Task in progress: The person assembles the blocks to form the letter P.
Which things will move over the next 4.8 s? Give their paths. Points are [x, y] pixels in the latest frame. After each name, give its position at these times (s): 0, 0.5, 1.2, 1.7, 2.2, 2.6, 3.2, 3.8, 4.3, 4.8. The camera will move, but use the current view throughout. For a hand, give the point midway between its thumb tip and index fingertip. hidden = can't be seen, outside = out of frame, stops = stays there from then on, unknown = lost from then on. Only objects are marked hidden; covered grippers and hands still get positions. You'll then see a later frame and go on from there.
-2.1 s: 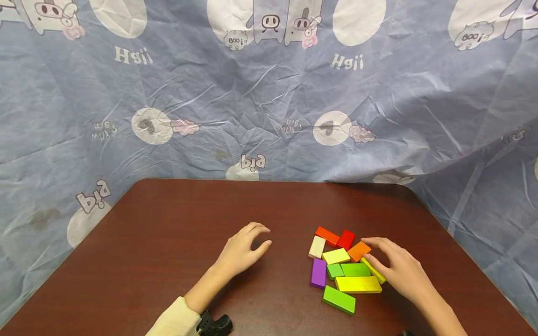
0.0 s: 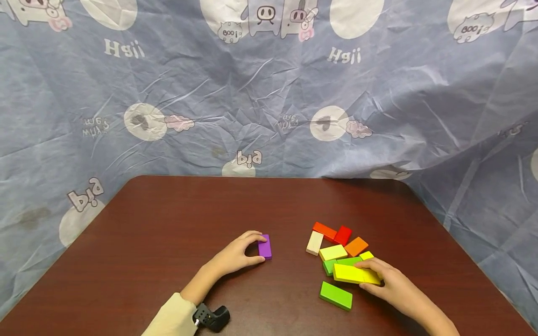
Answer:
purple block: [265, 246] [265, 247] [265, 247] [265, 247] [265, 247] [265, 247] [265, 247] [265, 247] [265, 247] [280, 247]
long yellow block: [357, 274] [296, 276] [266, 279] [267, 280] [267, 280] [267, 280] [267, 280] [267, 280] [267, 280] [283, 280]
cream block: [314, 243] [314, 243] [314, 243] [314, 243] [314, 243] [312, 243] [293, 246] [268, 223] [263, 226] [278, 227]
left hand: [273, 251] [272, 249] [273, 251] [273, 254] [272, 255] [273, 255] [276, 270] [275, 274] [274, 273] [290, 274]
right hand: [361, 277] [302, 278] [270, 277] [272, 277] [291, 254] [319, 247] [297, 254] [276, 227] [268, 234] [283, 236]

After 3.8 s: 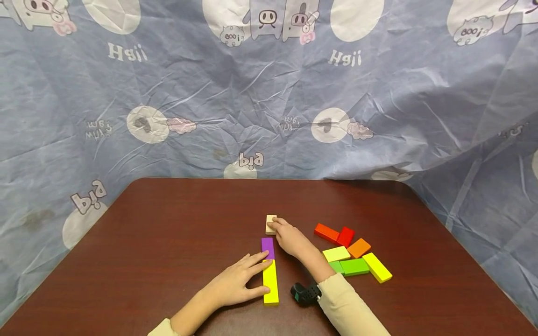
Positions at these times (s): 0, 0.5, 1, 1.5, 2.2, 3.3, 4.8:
purple block: [267, 248] [268, 248] [283, 248] [286, 249] stops
long yellow block: [270, 282] [270, 282] [286, 282] [289, 283] stops
cream block: [271, 224] [265, 228] [281, 228] [284, 229] stops
red-orange block: [326, 232] [326, 232] [326, 232] [326, 232] [322, 231] [302, 212] [285, 215]
left hand: [278, 275] [277, 274] [293, 275] [297, 277] stops
right hand: [278, 229] [271, 236] [286, 237] [290, 239] [325, 235] [308, 213] [302, 210]

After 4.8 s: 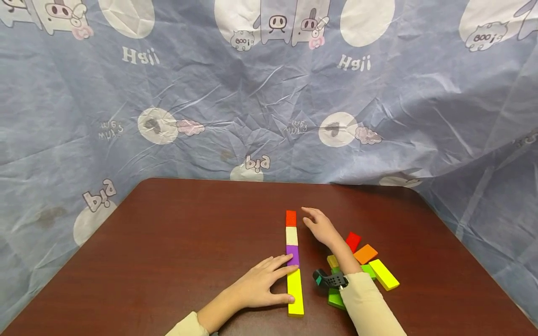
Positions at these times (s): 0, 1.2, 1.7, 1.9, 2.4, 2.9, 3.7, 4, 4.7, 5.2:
purple block: [293, 257] [293, 257] [293, 257] [293, 257] [293, 257] [293, 257] [295, 268] stops
long yellow block: [295, 292] [295, 292] [295, 292] [295, 292] [295, 292] [295, 292] [298, 307] stops
red block: [353, 243] [316, 232] [312, 228] [312, 222] [303, 203] [292, 204] [289, 210] stops
right hand: [309, 214] [323, 229] [321, 234] [320, 229] [310, 209] [301, 211] [297, 219] [298, 219] [333, 246] [335, 256]

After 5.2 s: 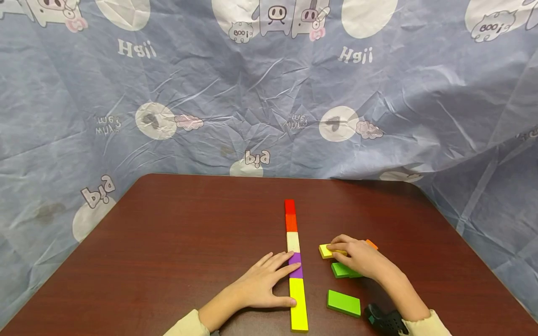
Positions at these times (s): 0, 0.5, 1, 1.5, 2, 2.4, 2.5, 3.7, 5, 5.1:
pale yellow block: [330, 251] [315, 227] [312, 209] [305, 204] stops
green rectangular block: [344, 302] [344, 302] [344, 302] [344, 302] [344, 302] [344, 302] [344, 302] [328, 290] [330, 235] [334, 229]
right hand: [335, 253] [323, 228] [319, 212] [312, 209] [311, 209] [314, 207] [315, 208] [328, 295] [333, 245] [335, 239]

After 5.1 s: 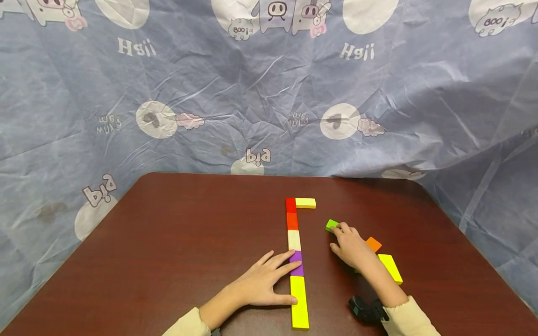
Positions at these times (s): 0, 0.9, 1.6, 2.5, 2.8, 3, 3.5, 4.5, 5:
green rectangular block: [335, 228] [326, 205] stops
small green square block: hidden [346, 252] [346, 252] [346, 252] [349, 249] [349, 246] [346, 248] [332, 250] [332, 250]
orange block: [373, 245] [373, 245] [373, 245] [373, 245] [373, 245] [373, 245] [373, 245] [360, 236] [346, 223]
right hand: [336, 237] [330, 212] [328, 213] [350, 233] [354, 249] [353, 247] [352, 254] [364, 246] [353, 228]

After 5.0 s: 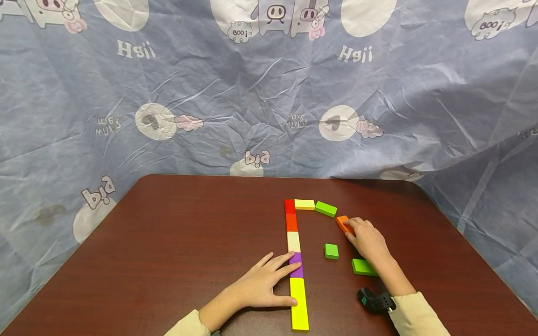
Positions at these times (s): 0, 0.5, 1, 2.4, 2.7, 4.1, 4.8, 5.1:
small green square block: [331, 251] [331, 251] [331, 251] [331, 251] [331, 251] [331, 251] [314, 253] [307, 255]
short yellow block: hidden hidden hidden [361, 247] [355, 247] [349, 243] stops
right hand: [352, 229] [350, 225] [351, 225] [363, 246] [357, 246] [354, 240] [316, 260] [308, 259]

